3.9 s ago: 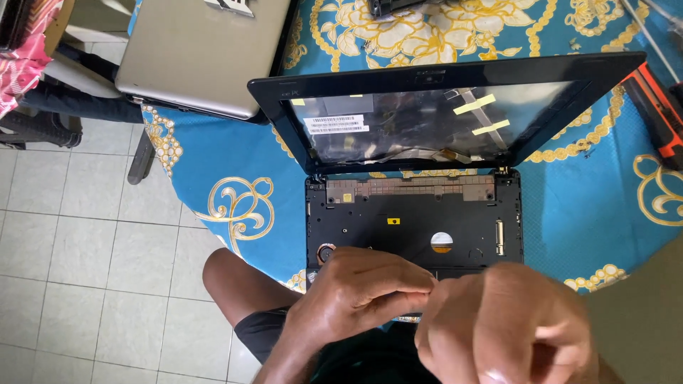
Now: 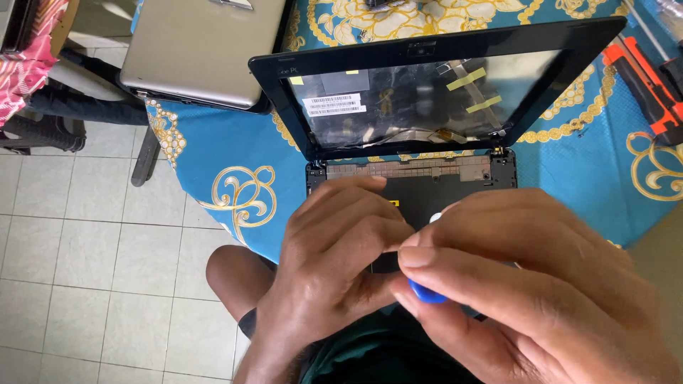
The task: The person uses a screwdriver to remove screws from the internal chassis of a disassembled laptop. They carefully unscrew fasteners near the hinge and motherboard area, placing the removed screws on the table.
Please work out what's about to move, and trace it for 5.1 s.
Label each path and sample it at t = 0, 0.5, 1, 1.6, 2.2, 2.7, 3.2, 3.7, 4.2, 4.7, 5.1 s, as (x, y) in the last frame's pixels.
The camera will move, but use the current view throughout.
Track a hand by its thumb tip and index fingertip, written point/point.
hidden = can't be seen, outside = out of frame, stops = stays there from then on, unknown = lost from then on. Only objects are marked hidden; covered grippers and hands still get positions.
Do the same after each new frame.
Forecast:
blue-capped black screwdriver: (426, 290) (453, 296) (457, 298) (363, 276) (297, 271) (197, 226) (187, 219) (215, 221) (184, 246) (219, 263) (217, 265)
tiny screw: hidden hidden hidden hidden (427, 247) (589, 190) (592, 150) (590, 130) hidden hidden hidden
left hand: (418, 283)/(410, 245) (433, 297)/(425, 254) (436, 298)/(432, 260) (415, 285)/(384, 251) (354, 277)/(315, 249) (184, 230)/(200, 211) (191, 233)/(207, 227) (214, 228)/(225, 222) (173, 253)/(179, 222) (219, 272)/(237, 237) (218, 274)/(235, 240)

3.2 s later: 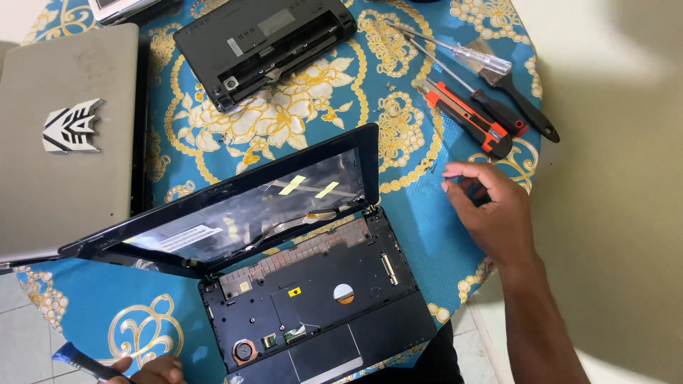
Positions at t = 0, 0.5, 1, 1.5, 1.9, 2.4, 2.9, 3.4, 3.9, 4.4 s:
blue-capped black screwdriver: (101, 370) (125, 369) outside outside outside outside hidden hidden hidden hidden
tiny screw: (444, 179) (437, 163) hidden hidden hidden hidden hidden hidden hidden hidden
left hand: outside/(131, 367) (124, 379)/(139, 363) outside outside outside outside outside outside outside outside
right hand: (448, 185)/(445, 171) (447, 170)/(447, 149) (428, 219)/(428, 206) (382, 262)/(376, 242) (388, 256)/(381, 239) (379, 258)/(373, 244) outside outside outside outside

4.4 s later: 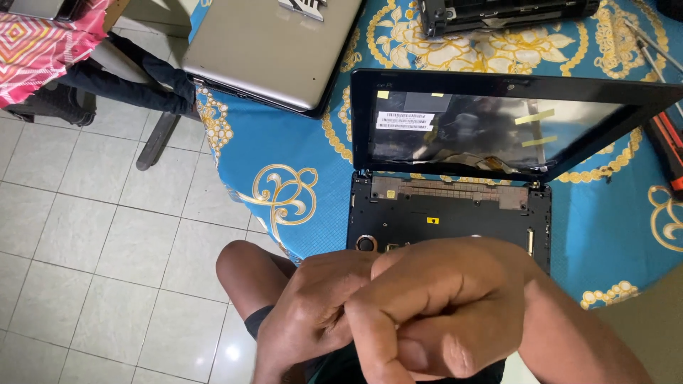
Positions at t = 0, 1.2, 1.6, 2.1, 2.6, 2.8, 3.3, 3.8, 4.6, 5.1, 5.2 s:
blue-capped black screwdriver: hidden (402, 322) (417, 304) (407, 297) (416, 312) (405, 318) (390, 302) (394, 332) (404, 331) (392, 321) (399, 324)
left hand: (382, 297)/(386, 296) (390, 305)/(392, 295) (396, 308)/(413, 272) (393, 283)/(396, 266) (404, 309)/(406, 276) (397, 311)/(394, 261) (397, 287)/(404, 275) (401, 314)/(400, 276) (404, 295)/(391, 283) (386, 285)/(378, 290) (390, 293)/(384, 287)
right hand: (404, 353)/(410, 383) (414, 330)/(368, 329) (383, 320)/(400, 276) (402, 292)/(383, 224) (399, 306)/(403, 268) (396, 312)/(374, 259) (366, 322)/(373, 219) (399, 332)/(379, 301) (398, 324)/(394, 296) (401, 304)/(368, 233) (384, 319)/(378, 247)

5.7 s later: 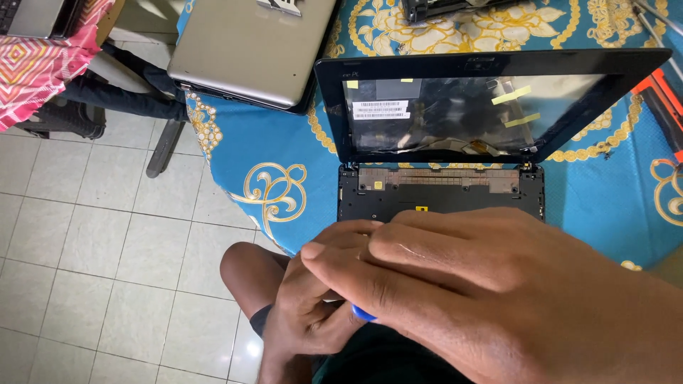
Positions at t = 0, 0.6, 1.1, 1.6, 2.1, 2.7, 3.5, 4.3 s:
blue-capped black screwdriver: (363, 313) (363, 310) (363, 308) (363, 306) (351, 309) (348, 304) (358, 308) (332, 282)
left hand: (371, 290)/(375, 264) (369, 259)/(358, 265) (361, 282)/(369, 266) (373, 263)/(359, 245) (359, 269)/(352, 266) (360, 264)/(340, 273) (372, 278)/(354, 258) (370, 272)/(343, 255)
right hand: (359, 308)/(327, 259) (350, 291)/(341, 268) (364, 315)/(349, 284) (386, 314)/(344, 277) (324, 302)/(328, 267) (328, 323)/(324, 248) (338, 301)/(328, 258) (385, 254)/(356, 209)

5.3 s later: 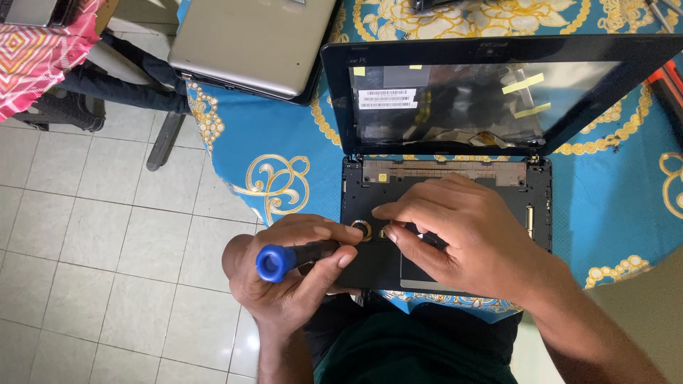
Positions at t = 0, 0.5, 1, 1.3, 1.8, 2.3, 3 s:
blue-capped black screwdriver: (304, 254) (308, 252) (303, 257) (309, 258) (363, 269) (372, 310) (350, 291)
left hand: (355, 249)/(321, 235) (355, 250)/(323, 234) (354, 254)/(325, 237) (365, 252)/(323, 240) (376, 238)/(355, 240) (375, 258)/(369, 242) (395, 272)/(355, 257)
right hand: (388, 230)/(380, 219) (393, 229)/(384, 217) (395, 229)/(384, 216) (392, 229)/(383, 216) (351, 337)/(393, 207) (340, 309)/(353, 243) (394, 300)/(359, 209)

